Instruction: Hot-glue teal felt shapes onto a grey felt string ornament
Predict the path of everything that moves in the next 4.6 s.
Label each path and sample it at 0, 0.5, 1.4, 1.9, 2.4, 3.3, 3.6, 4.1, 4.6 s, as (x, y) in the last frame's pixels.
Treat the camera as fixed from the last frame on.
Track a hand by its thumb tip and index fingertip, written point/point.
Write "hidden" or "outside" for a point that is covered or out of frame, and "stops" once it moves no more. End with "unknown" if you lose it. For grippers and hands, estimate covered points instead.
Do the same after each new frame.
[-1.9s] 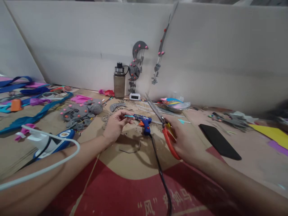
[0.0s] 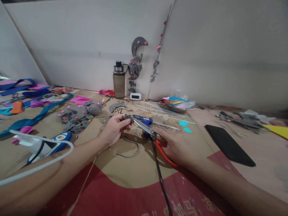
right hand: (158, 141)/(152, 131) (157, 141)/(151, 130) (157, 135)/(152, 127) (157, 140)/(149, 130) (160, 139)/(154, 129) (161, 138)/(155, 129) (162, 138)/(156, 130) stops

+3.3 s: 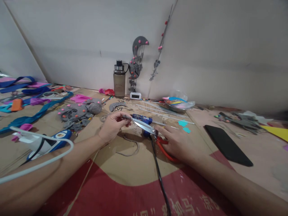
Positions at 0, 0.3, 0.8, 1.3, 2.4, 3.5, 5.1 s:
scissors with red and yellow handles: (154, 132) (154, 132) (154, 131) (154, 132) (156, 129) (156, 128) (190, 144)
teal and grey felt star: (126, 118) (126, 117) (126, 118) (126, 118) (128, 117) (129, 118) (122, 113)
left hand: (131, 119)/(131, 118) (132, 120)/(131, 118) (132, 121)/(131, 120) (132, 121)/(132, 120) (130, 118)/(132, 116) (131, 121)/(133, 118) (127, 114)/(125, 115)
right hand: (161, 137)/(155, 129) (161, 137)/(155, 129) (162, 137)/(155, 129) (163, 138)/(155, 129) (160, 135)/(156, 125) (159, 135)/(155, 125) (197, 148)/(189, 138)

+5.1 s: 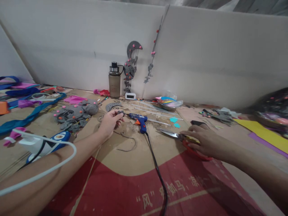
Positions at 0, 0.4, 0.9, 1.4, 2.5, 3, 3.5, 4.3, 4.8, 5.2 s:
blue hot glue gun: (141, 121) (141, 121) (140, 120) (142, 117) (140, 120) (143, 115) (145, 113) (147, 111) (144, 114) (144, 114)
teal and grey felt star: (120, 113) (122, 112) (125, 113) (135, 122) (127, 116) (123, 114) stops
left hand: (125, 113)/(122, 115) (126, 114)/(124, 114) (127, 115)/(126, 114) (131, 124)/(138, 123) (129, 116)/(127, 117) (125, 114)/(122, 113) (124, 113)/(119, 113) (122, 112)/(118, 112) (124, 113)/(121, 113) (124, 113)/(121, 113)
right hand: (186, 140)/(179, 132) (137, 126)/(135, 128) (138, 124)/(140, 118) (136, 123)/(136, 127) (139, 125)/(142, 121) (146, 121)/(145, 121) unknown

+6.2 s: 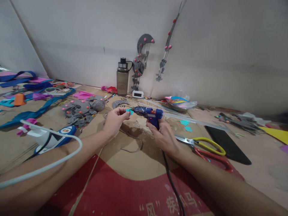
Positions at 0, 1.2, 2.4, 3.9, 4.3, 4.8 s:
blue hot glue gun: (152, 114) hidden (145, 118) stops
teal and grey felt star: (130, 112) (129, 111) (135, 115) (141, 122) stops
left hand: (131, 112)/(128, 112) (130, 111)/(128, 111) (137, 116)/(134, 116) (143, 122)/(142, 123) stops

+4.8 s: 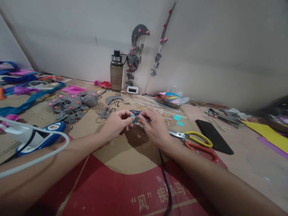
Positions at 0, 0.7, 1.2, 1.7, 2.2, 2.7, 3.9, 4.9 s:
right hand: (140, 115)/(140, 120) (139, 116)/(141, 123) (139, 115)/(143, 125) (139, 115)/(144, 125) (139, 115)/(144, 125) (139, 116)/(143, 126) (139, 118)/(142, 127) (139, 119)/(141, 128)

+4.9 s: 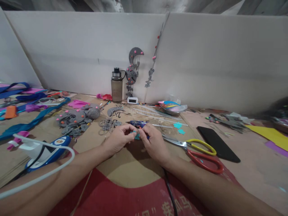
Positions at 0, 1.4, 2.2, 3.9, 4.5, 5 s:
blue hot glue gun: (140, 124) (140, 124) (140, 124) (140, 124) (143, 127) (148, 114)
teal and grey felt star: (137, 135) (136, 132) (138, 133) (108, 102) (119, 110) (123, 113)
short grey yarn strand: hidden hidden hidden (119, 132) (119, 144) (122, 142)
left hand: (138, 133)/(137, 135) (137, 129)/(135, 132) (138, 131)/(138, 132) (107, 99)/(106, 100) (118, 109)/(116, 110) (122, 112)/(121, 113)
right hand: (140, 130)/(142, 138) (140, 130)/(140, 129) (142, 130)/(141, 131) (132, 141)/(129, 142) (145, 123)/(146, 124) (149, 123)/(150, 116)

